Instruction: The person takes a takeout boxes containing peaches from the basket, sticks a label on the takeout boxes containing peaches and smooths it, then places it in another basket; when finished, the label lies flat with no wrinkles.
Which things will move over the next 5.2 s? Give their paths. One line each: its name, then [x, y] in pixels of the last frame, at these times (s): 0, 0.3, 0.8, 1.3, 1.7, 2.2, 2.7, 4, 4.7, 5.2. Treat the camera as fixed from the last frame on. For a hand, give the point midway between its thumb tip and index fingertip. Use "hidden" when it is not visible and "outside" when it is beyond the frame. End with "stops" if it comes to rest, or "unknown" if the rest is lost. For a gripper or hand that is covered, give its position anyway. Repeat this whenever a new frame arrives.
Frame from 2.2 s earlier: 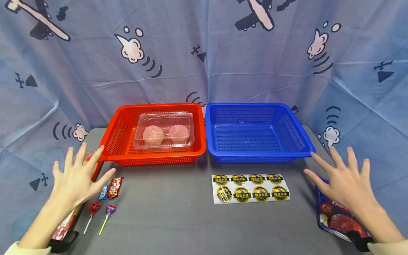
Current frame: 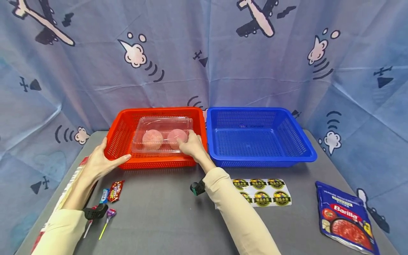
clear plastic takeout box with two peaches: [163, 135] [161, 136] [159, 135] [157, 135] [159, 131] [165, 140] [170, 177] [168, 203] stops
right hand: [191, 135] [190, 133] [186, 135] [188, 133] [192, 130] [208, 144] [220, 181] [208, 210] [209, 209] [224, 195]

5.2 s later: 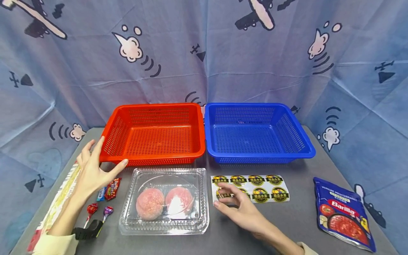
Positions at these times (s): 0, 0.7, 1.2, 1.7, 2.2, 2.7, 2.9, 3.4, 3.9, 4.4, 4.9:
round yellow and black label: [223, 194] [223, 194] [223, 195] [223, 195] [223, 194] [221, 185] [218, 179] [177, 185] [164, 190] stops
left hand: [123, 149] [154, 184] [154, 197] stops
right hand: [222, 193] [228, 191] [229, 195] [229, 196] [229, 196] [230, 186] [224, 182] [186, 186] [173, 191] [173, 190] [164, 192]

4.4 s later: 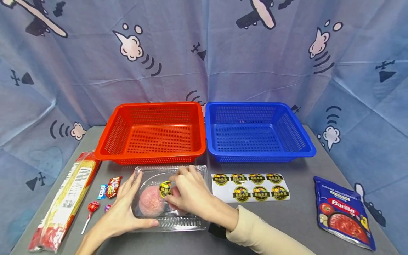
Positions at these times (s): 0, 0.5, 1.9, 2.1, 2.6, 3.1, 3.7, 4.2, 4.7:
right hand: [174, 188] [164, 191] [172, 190] [173, 190] [178, 190] [182, 190] [184, 192] [184, 195] [193, 189]

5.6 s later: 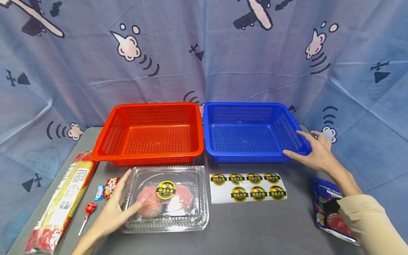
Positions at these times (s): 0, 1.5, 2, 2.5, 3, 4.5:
clear plastic takeout box with two peaches: [166, 198] [177, 177] [202, 134] [223, 125] [239, 128] [244, 136]
round yellow and black label: [166, 190] [174, 167] [200, 124] [225, 116] [245, 122] [243, 129]
left hand: [146, 184] [149, 169] [177, 130] [204, 118] [226, 117] [230, 127]
right hand: [297, 142] [304, 143] stops

